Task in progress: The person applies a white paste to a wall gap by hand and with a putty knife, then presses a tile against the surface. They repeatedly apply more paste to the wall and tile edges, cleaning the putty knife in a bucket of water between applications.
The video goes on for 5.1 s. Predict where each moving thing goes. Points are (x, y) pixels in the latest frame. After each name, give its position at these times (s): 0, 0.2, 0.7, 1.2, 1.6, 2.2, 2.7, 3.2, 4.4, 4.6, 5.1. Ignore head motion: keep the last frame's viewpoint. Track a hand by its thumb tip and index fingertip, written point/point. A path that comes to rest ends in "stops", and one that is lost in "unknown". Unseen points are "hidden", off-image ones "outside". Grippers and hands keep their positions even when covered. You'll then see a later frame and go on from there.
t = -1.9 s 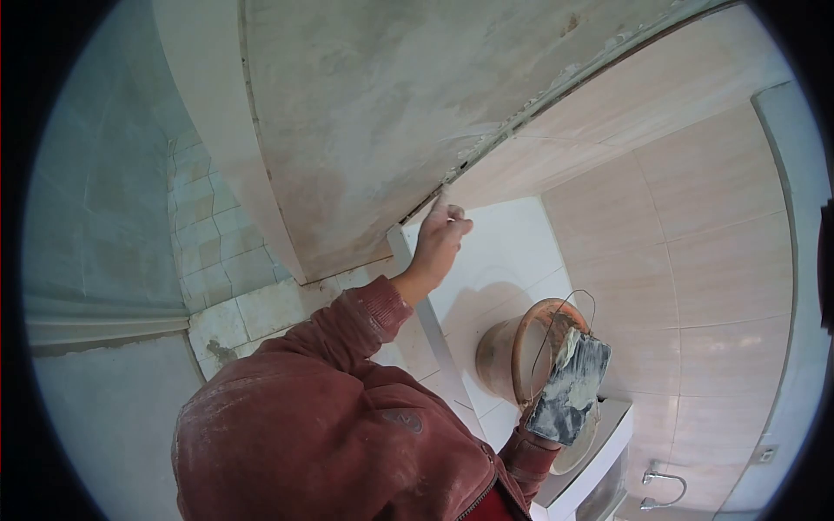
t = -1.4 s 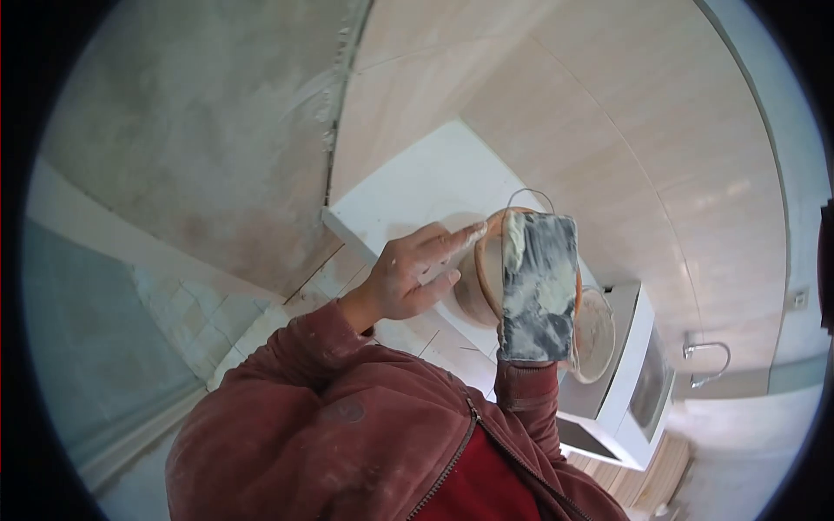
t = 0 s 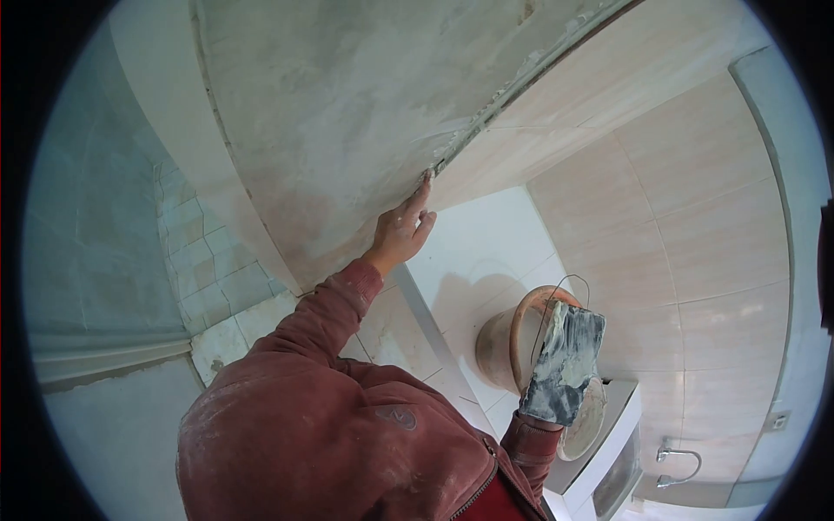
left hand: (432, 213)/(427, 172) (436, 212)/(435, 170) (431, 246)/(435, 208) (516, 345)/(552, 313) (501, 318)/(514, 271) (443, 227)/(440, 180) (449, 221)/(444, 176) (424, 234)/(430, 189) (510, 335)/(536, 324) (511, 367)/(532, 339) (540, 365)/(556, 326)
right hand: (569, 361)/(583, 343) (568, 359)/(581, 341) (585, 357)/(590, 326) (578, 367)/(572, 339) (578, 363)/(576, 332) (571, 348)/(569, 311) (565, 343)/(572, 305) (568, 340)/(568, 304) (559, 376)/(551, 350) (569, 379)/(565, 357) (581, 372)/(579, 343)

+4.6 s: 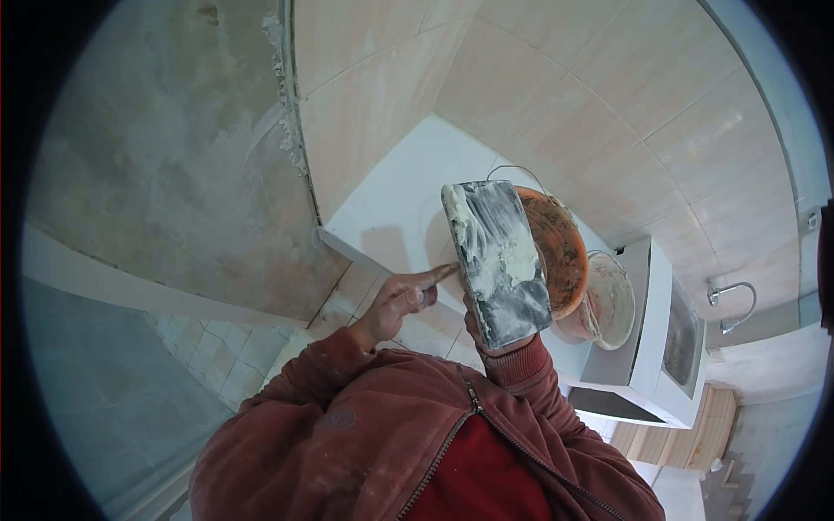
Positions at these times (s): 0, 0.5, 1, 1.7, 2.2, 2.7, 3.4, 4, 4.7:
rectangular metal plastering trowel: (498, 262) (494, 266) (518, 265) (514, 270) (495, 266) hidden hidden hidden hidden
left hand: (422, 291)/(444, 250) (438, 276)/(441, 225) (328, 204)/(296, 172) (325, 195)/(297, 164) (423, 269)/(438, 219) (352, 220)/(333, 180) (326, 199)/(301, 157) (320, 214)/(295, 173) (376, 257)/(366, 200)
right hand: (513, 272)/(491, 251) (514, 258)/(495, 228) (520, 272)/(506, 253) (520, 276)/(507, 256) (514, 262)/(495, 232) unknown

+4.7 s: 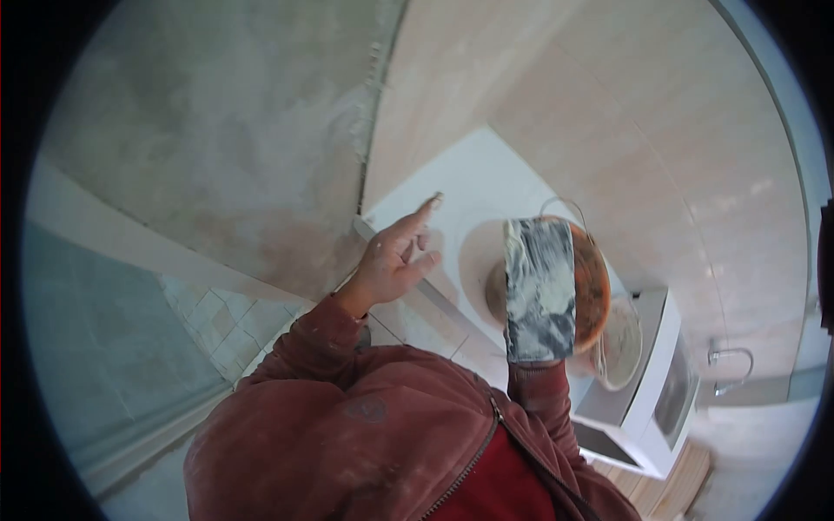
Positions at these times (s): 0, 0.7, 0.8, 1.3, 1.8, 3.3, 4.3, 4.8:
left hand: (429, 256)/(433, 198) (472, 296)/(502, 258) (444, 275)/(473, 245) (363, 205)/(356, 181) (383, 211)/(366, 185) (368, 180)/(366, 179) (371, 189)/(371, 189) (382, 202)/(372, 188)

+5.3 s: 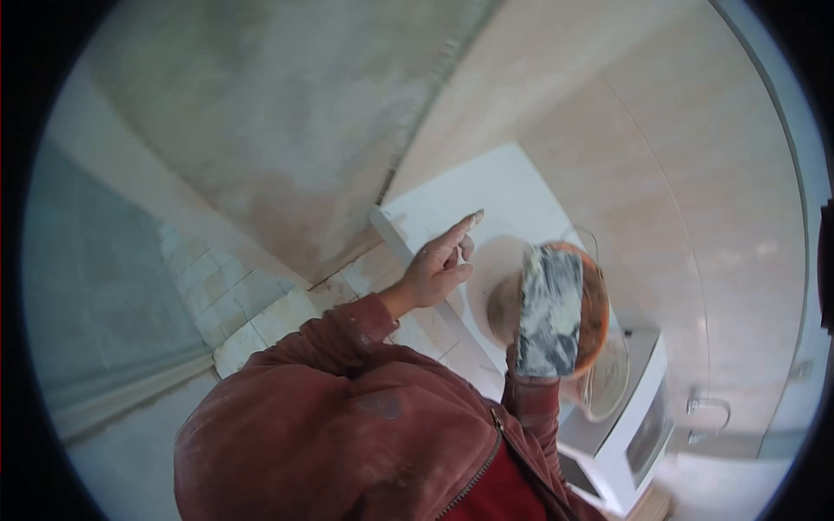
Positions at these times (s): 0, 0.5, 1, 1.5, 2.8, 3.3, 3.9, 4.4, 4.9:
left hand: (464, 265)/(473, 213) (498, 302)/(537, 267) (391, 207)/(389, 211) (407, 211)/(392, 187) (464, 277)/(485, 226) (493, 274)/(540, 237) (495, 330)/(542, 303) (399, 214)/(394, 203) (414, 189)/(409, 190)
right hand: (560, 332)/(550, 312) (548, 305)/(552, 282) (556, 337)/(544, 324) (558, 337)/(546, 320) (557, 319)/(549, 298) (529, 301)/(546, 278) (557, 318)/(550, 293) (556, 332)/(545, 320) (556, 332)/(548, 317)

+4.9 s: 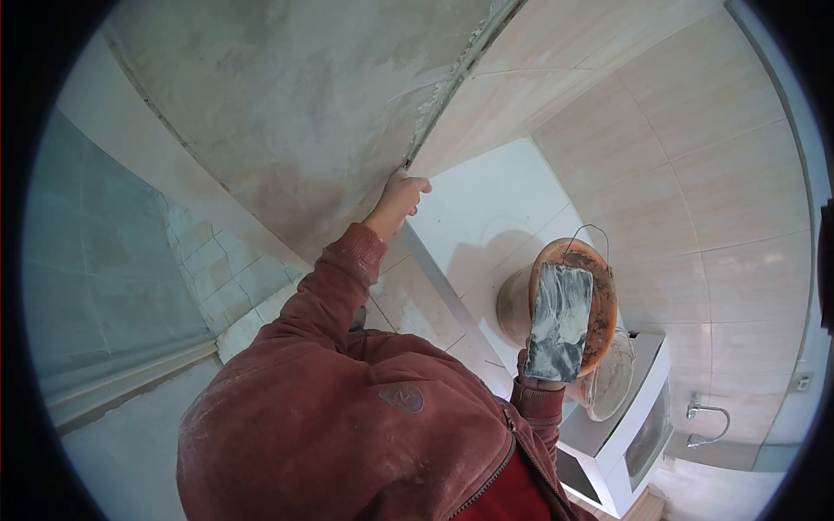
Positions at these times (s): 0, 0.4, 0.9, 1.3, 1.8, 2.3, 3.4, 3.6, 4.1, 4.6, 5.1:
left hand: (428, 184)/(423, 185) (416, 216)/(398, 200) (416, 178)/(415, 176) (431, 186)/(422, 183) (418, 179)/(416, 180) (424, 202)/(405, 194) (417, 203)/(393, 190) (424, 187)/(426, 189) (483, 180)/(457, 136) (506, 296)/(556, 266) (503, 345)/(561, 327)
right hand: (563, 334)/(557, 318) (563, 333)/(556, 316) (562, 333)/(557, 316) (563, 336)/(556, 319) (564, 334)/(558, 315) (568, 332)/(558, 314) (552, 330)/(542, 306) (553, 330)/(544, 306) (552, 329)/(544, 303) (560, 309)/(563, 284) (577, 324)/(573, 295)

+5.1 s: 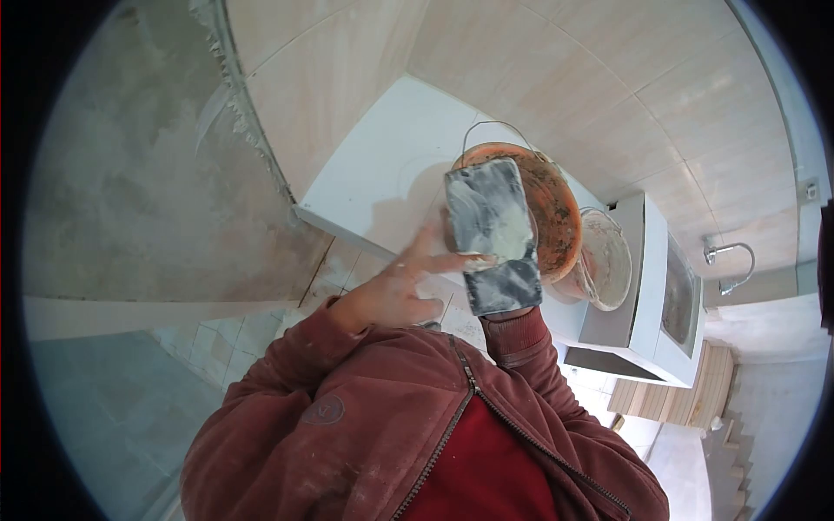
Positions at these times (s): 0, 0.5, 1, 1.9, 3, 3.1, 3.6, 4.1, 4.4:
rectangular metal plastering trowel: (494, 236) (490, 236) (482, 241) (470, 244) (508, 230) (514, 229) (515, 234) (509, 236) (498, 243)
left hand: (437, 297)/(485, 249) (434, 283)/(484, 231) (398, 239)/(425, 177) (377, 257)/(416, 201) (338, 231)/(350, 201) (309, 215)/(312, 201) (304, 193)/(310, 184) (303, 202)/(304, 201) (336, 234)/(328, 217)
right hand: (515, 233)/(493, 203) (506, 241)/(487, 217) (509, 241)/(487, 207) (495, 247)/(452, 245) (505, 247)/(496, 227) (514, 250)/(504, 240) (531, 253)/(513, 247) (525, 252)/(506, 244) (517, 284)/(498, 269)

